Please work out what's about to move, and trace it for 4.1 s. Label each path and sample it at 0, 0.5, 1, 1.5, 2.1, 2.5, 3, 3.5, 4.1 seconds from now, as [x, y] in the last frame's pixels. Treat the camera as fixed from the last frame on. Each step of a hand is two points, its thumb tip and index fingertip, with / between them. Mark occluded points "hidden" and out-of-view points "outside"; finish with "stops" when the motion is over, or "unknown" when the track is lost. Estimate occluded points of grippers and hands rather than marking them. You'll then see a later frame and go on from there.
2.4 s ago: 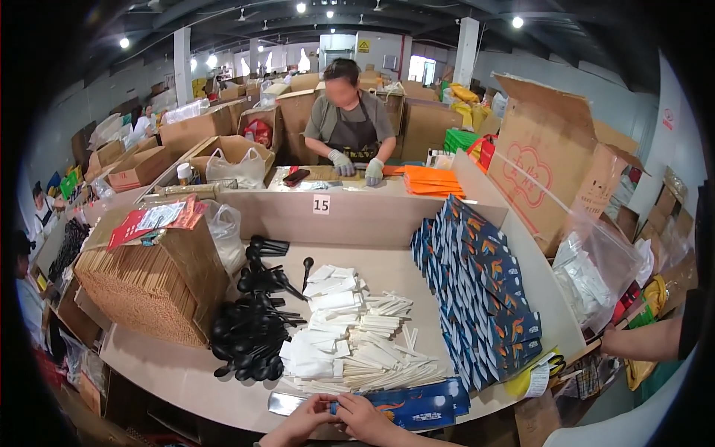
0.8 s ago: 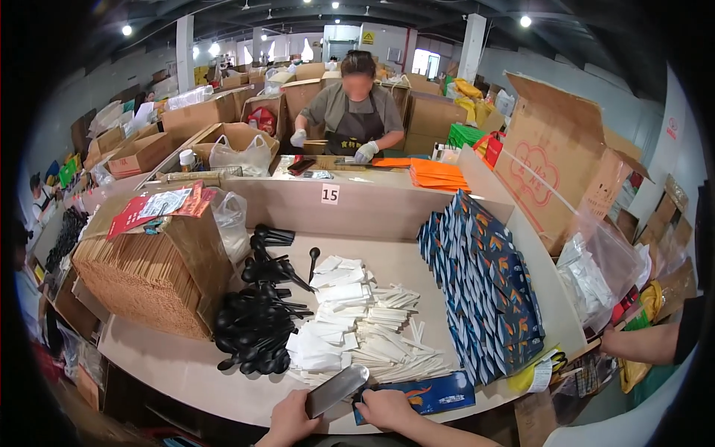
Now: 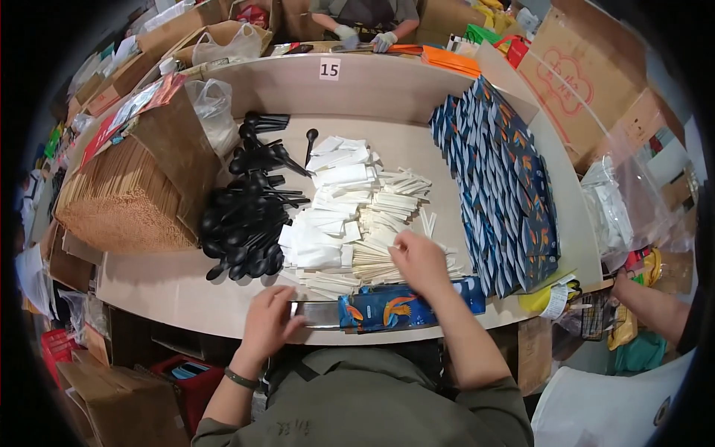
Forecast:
blue printed pouch: [404, 307] [404, 307] [404, 307] [404, 307] [404, 307] [404, 307] [419, 307] [413, 304] [409, 306]
folded white napkin: hidden hidden [330, 245] [302, 307] [318, 306] stops
left hand: [303, 324]/[297, 292] [258, 286]/[253, 272] [272, 264]/[270, 257] [264, 278]/[264, 273] [238, 259]/[237, 249] [252, 251]/[251, 242] [299, 325]/[313, 313] [146, 181]/[146, 179] [114, 204]/[113, 191]
right hand: [391, 251]/[398, 249] [386, 241]/[387, 240] [328, 261]/[333, 259] [312, 310]/[318, 311] [593, 109]/[601, 105] [403, 262]/[393, 238] [349, 334]/[334, 320] [339, 331]/[326, 314] [340, 333]/[329, 319]

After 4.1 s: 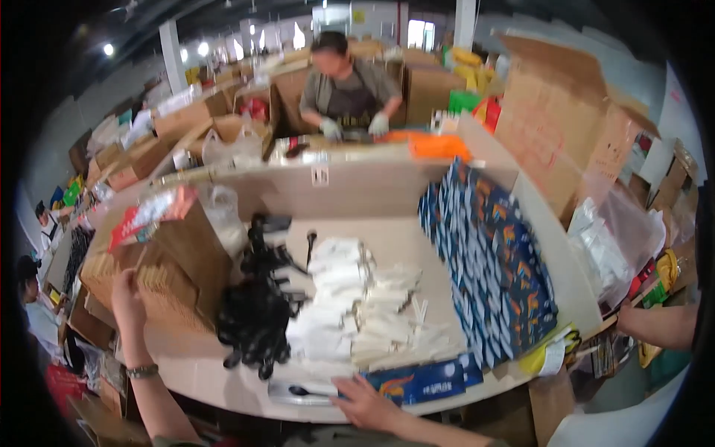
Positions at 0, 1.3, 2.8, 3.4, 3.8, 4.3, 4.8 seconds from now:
metal loading scoop: [313, 392] [301, 388] hidden [331, 393] [317, 400] [310, 397] [310, 397]
blue printed pouch: hidden hidden [426, 375] [424, 384] [420, 380] [399, 387] [399, 387]
left hand: [136, 287]/[135, 276] [343, 403]/[334, 380] [319, 383]/[318, 373] [327, 407]/[319, 383] [334, 416]/[333, 383] [293, 396]/[286, 379] [285, 349]/[284, 345]
right hand: [345, 411]/[333, 399] [352, 407]/[347, 393] [410, 337]/[415, 320] [362, 394]/[375, 392] [355, 394]/[364, 393] [423, 318]/[427, 315] [344, 334]/[351, 331]

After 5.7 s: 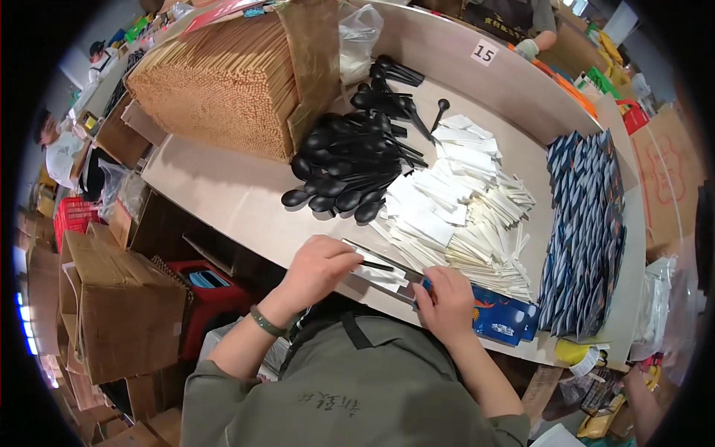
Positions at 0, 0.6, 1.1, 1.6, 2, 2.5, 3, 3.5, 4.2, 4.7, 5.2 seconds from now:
metal loading scoop: [384, 272] [384, 272] [384, 272] [384, 272] [379, 279] [371, 276] [424, 271] [426, 280] [386, 279] stops
blue printed pouch: [475, 310] [476, 311] [481, 309] [480, 310] [467, 314] [472, 324] hidden hidden hidden hidden hidden
black plastic spoon: [364, 263] [366, 288] [366, 288] [366, 288] [369, 288] hidden hidden hidden hidden hidden hidden
pair of wooden chopsticks: hidden hidden [242, 46] [357, 286] [382, 270] hidden hidden hidden hidden hidden hidden
left hand: [349, 268]/[358, 260] [253, 48]/[244, 47] [210, 81]/[210, 76] [304, 273]/[309, 269] [371, 269]/[355, 254] [401, 319]/[411, 287] [397, 306]/[383, 289] [398, 311]/[394, 289] [384, 308]/[407, 269] [323, 253]/[322, 235] [363, 203]/[359, 195]
right hand: [417, 291]/[425, 272] [408, 303]/[403, 285] [416, 318]/[406, 304] [418, 322]/[403, 304] [415, 316]/[424, 298] [416, 321]/[409, 298] [539, 269]/[556, 265] [436, 312]/[458, 303] [415, 291]/[421, 293] [515, 248]/[519, 252] [437, 231]/[446, 233]

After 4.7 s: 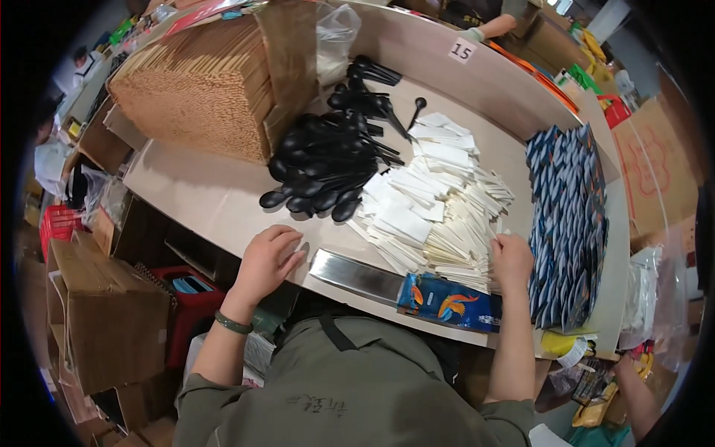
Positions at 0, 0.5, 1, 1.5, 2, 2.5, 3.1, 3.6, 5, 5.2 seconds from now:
metal loading scoop: [360, 278] [360, 278] [360, 278] [360, 278] [360, 278] [360, 278] [360, 278] [360, 278] [380, 279] [411, 291]
blue printed pouch: [449, 304] [449, 304] [449, 304] [480, 306] [473, 311] [468, 310] [471, 301] [463, 312] [452, 331] [478, 323]
black plastic spoon: hidden hidden hidden [373, 287] [360, 279] [360, 279] [360, 279] [360, 279] hidden hidden
folded white napkin: hidden [402, 218] [361, 276] [382, 278] [382, 278] [382, 278] [382, 278] hidden hidden hidden
pair of wooden chopsticks: hidden hidden hidden hidden hidden hidden [290, 158] [371, 274] hidden hidden
left hand: [301, 255]/[299, 237] [340, 204]/[335, 196] [318, 172]/[311, 167] [365, 289]/[373, 283] [219, 28]/[213, 20] [226, 57]/[233, 47] [233, 204]/[234, 203] [362, 275]/[355, 261] [366, 318]/[349, 302] [398, 328]/[383, 310]
right hand: [494, 244]/[499, 248] [414, 230]/[424, 231] [376, 284]/[384, 284] [410, 299]/[422, 274] [388, 309]/[381, 291] [400, 310]/[391, 298] [397, 312]/[385, 296] [384, 313]/[386, 289] [419, 313]/[430, 310] [428, 295]/[437, 292]

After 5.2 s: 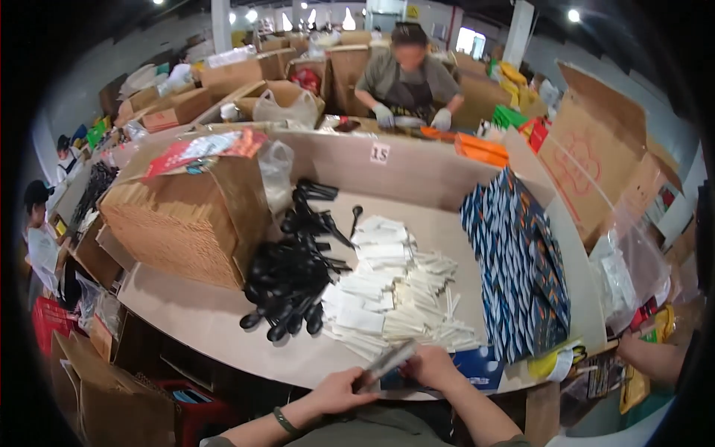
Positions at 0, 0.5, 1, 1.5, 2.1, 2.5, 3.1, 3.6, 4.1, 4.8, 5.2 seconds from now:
metal loading scoop: [382, 367] [418, 391] [371, 340] [336, 367] [334, 361] stops
blue printed pouch: [444, 363] [444, 362] [440, 362] [436, 362] [420, 362] [420, 362] [420, 362] [432, 362] [438, 366] [425, 359] [421, 365]
black plastic spoon: hidden hidden hidden hidden hidden hidden [300, 308] [313, 335] [327, 362] stops
folded white napkin: hidden hidden hidden hidden hidden [366, 297] [326, 360] [348, 356] stops
pair of wooden chopsticks: hidden hidden hidden hidden hidden hidden hidden hidden hidden [242, 289] [342, 362]
left hand: [378, 399]/[363, 388] [400, 413]/[395, 393] [363, 360]/[353, 342] [342, 390]/[350, 355] [358, 335]/[363, 322] [293, 319]/[290, 304] [299, 314]/[301, 303] [340, 374]/[344, 366] [212, 194]/[205, 193] [219, 327]/[222, 324] [317, 360]/[317, 354]
right hand: [399, 367]/[406, 362] [400, 379]/[402, 361] [382, 365]/[397, 364] [367, 372]/[373, 372] [442, 294]/[444, 298] [379, 308]/[382, 307] [352, 369]/[359, 369] [371, 387]/[360, 369] [364, 383]/[347, 369] stops

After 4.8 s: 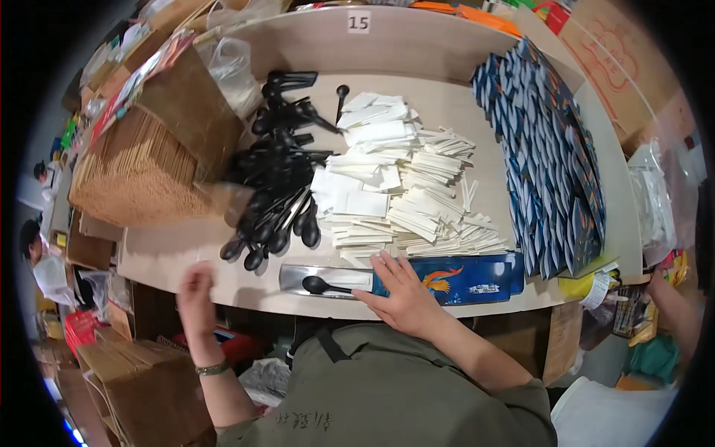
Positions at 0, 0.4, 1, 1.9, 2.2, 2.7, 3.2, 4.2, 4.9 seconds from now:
metal loading scoop: [330, 282] [330, 282] [349, 295] [332, 266] [326, 264] [327, 268] [324, 270] [401, 297] [366, 265]
blue printed pouch: [447, 280] [441, 288] [480, 299] hidden hidden hidden hidden hidden hidden
pair of wooden chopsticks: [222, 218] [349, 280] hidden hidden hidden hidden hidden hidden hidden
left hand: [206, 269]/[210, 264] [320, 281]/[319, 275] [338, 305]/[334, 265] [324, 290]/[305, 277] [315, 287]/[297, 271] [312, 291]/[297, 272] [307, 293]/[292, 270] [378, 337]/[376, 301] [346, 293]/[339, 264]
right hand: [375, 305]/[357, 292] [377, 309]/[358, 292] [371, 305]/[359, 288] [591, 147]/[587, 165] [561, 128]/[560, 142] [575, 136]/[567, 155] [580, 218]/[598, 204] [439, 308]/[432, 281] [396, 280]/[406, 282]

